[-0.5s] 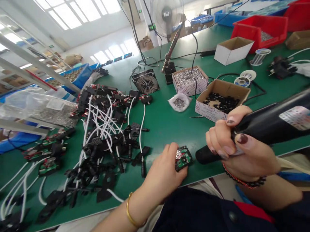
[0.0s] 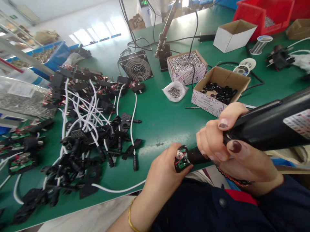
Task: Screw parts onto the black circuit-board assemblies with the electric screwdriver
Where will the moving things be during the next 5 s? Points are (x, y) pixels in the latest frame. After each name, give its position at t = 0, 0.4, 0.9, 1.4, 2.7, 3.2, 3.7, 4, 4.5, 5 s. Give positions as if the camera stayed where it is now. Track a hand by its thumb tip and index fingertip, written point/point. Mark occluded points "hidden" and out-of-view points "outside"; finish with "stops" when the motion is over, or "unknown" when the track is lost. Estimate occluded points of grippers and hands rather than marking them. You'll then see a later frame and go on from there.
black electric screwdriver: (259, 129) (257, 129) (252, 129) (246, 128) hidden hidden (235, 124) (278, 112) (274, 123) (263, 124)
black circuit-board assembly with white cable: (182, 159) (183, 159) (183, 159) (183, 160) (173, 160) (56, 90) hidden hidden hidden hidden
black circuit-board assembly with white cable: (137, 87) (137, 87) (137, 87) (137, 87) (137, 87) (137, 87) (163, 123) (172, 136) (183, 155) (182, 155)
left hand: (188, 166)/(183, 151) (186, 166)/(183, 151) (186, 166)/(183, 150) (187, 166)/(183, 150) (179, 168)/(169, 148) (68, 93)/(51, 81) unknown

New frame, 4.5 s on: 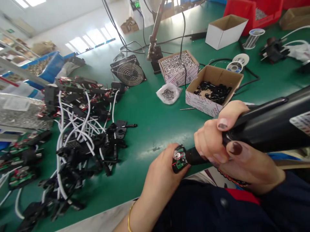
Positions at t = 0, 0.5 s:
black electric screwdriver: (259, 129) (250, 130)
right hand: (229, 144)/(231, 131) (213, 142)/(224, 137)

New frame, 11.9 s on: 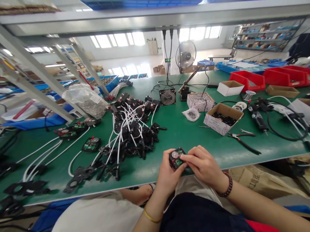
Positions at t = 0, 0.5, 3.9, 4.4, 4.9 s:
black circuit-board assembly with white cable: (177, 159) (182, 165) hidden hidden (182, 105)
black circuit-board assembly with white cable: (92, 144) (92, 144) hidden hidden (173, 162)
left hand: (186, 162)/(176, 152) (187, 229)/(184, 176) unknown
right hand: (188, 160)/(181, 158) (200, 164)/(193, 163) (218, 109)/(221, 105) unknown

